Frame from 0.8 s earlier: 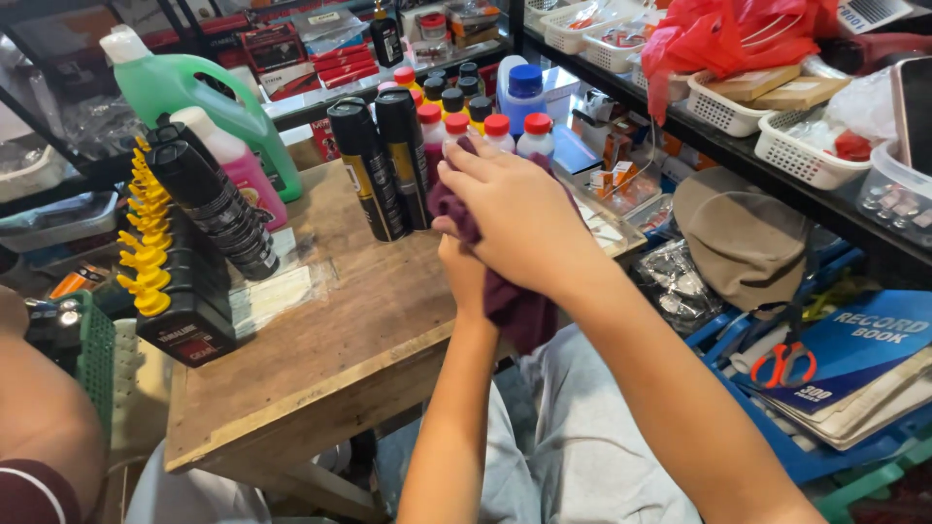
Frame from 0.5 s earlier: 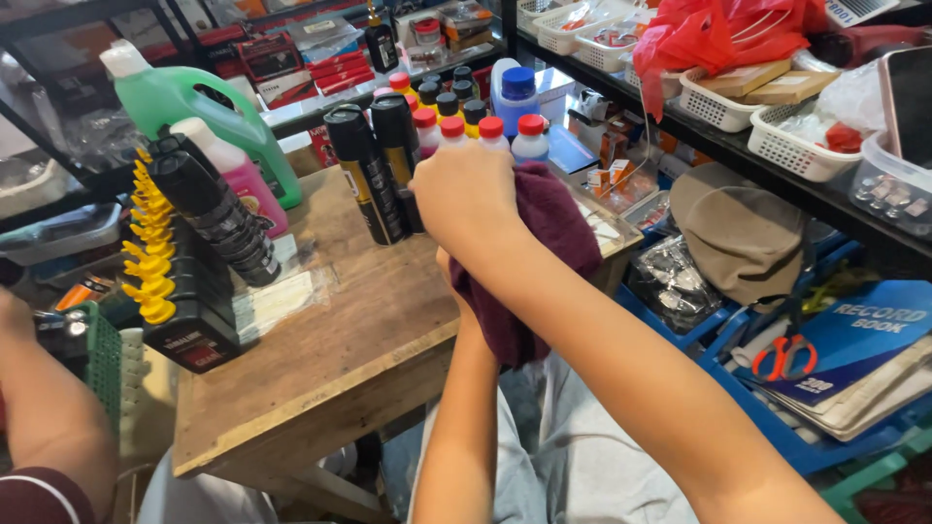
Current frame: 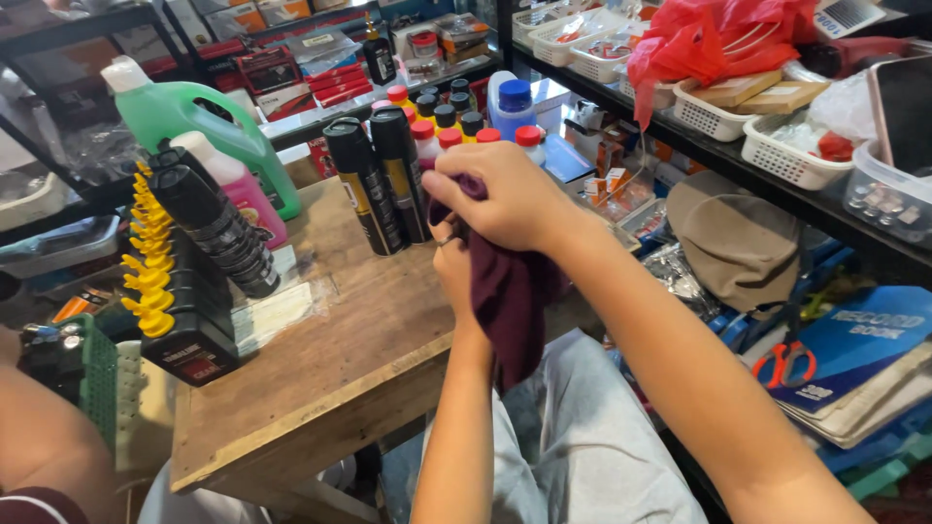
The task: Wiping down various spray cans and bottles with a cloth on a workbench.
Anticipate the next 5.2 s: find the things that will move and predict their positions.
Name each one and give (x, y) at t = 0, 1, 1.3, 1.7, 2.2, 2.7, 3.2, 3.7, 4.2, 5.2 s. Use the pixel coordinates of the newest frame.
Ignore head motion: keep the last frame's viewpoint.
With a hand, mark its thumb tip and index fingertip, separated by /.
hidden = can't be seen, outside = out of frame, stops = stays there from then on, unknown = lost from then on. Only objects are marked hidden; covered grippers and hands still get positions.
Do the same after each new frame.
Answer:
black and gold spray can: hidden (461, 245) (481, 244) (491, 246) (483, 231) (484, 231) (485, 230) (487, 240) (487, 270) (474, 232)
maroon cloth: (507, 284) (484, 292) (496, 300) (519, 302) (531, 305) (540, 248) (516, 310) (517, 336) (533, 345) (501, 299)
left hand: (499, 222)/(470, 210) (484, 214)/(464, 216) (505, 218)/(465, 216) (528, 248)/(474, 218) (512, 254)/(450, 207) (513, 257)/(453, 218) (512, 267)/(459, 230) (507, 326)/(449, 250) (517, 312)/(468, 261) (525, 292)/(491, 228)
right hand: (424, 178)/(459, 202) (441, 215)/(436, 185) (487, 213)/(474, 204) (526, 245)/(515, 214) (507, 187)/(501, 138) (420, 221)/(431, 163) (461, 263)/(491, 206) (480, 275)/(495, 242) (442, 194)/(469, 154) (486, 182)/(460, 173)

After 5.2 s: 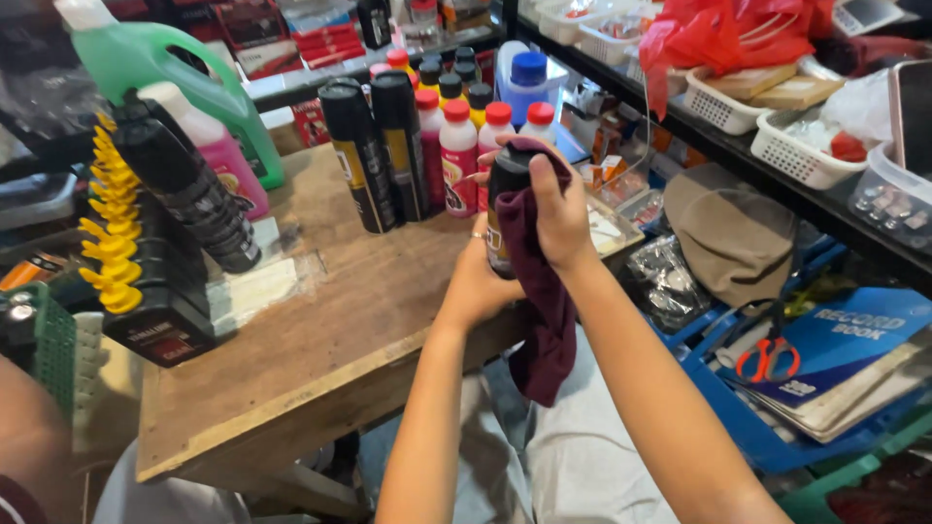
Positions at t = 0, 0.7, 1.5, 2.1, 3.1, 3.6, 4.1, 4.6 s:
black and gold spray can: (508, 215) (526, 214) (538, 226) (541, 231) (543, 242) (550, 250) (561, 255) (576, 258)
maroon cloth: (542, 291) (551, 330) (558, 326) (562, 326) (567, 326) (574, 328) (575, 331) (577, 337)
left hand: (554, 283)/(519, 211) (521, 272)/(461, 172) (567, 122)/(582, 145) (577, 128)/(589, 151) (574, 140)/(588, 166) (575, 141)/(593, 169) (595, 155)/(605, 183) (621, 162)/(631, 191)
right hand: (537, 160)/(503, 148) (490, 268)/(511, 237) (514, 280)/(508, 253) (520, 291)/(507, 251) (545, 300)/(512, 267) (557, 307)/(518, 286) (578, 311)/(529, 292) (594, 316)/(546, 297)

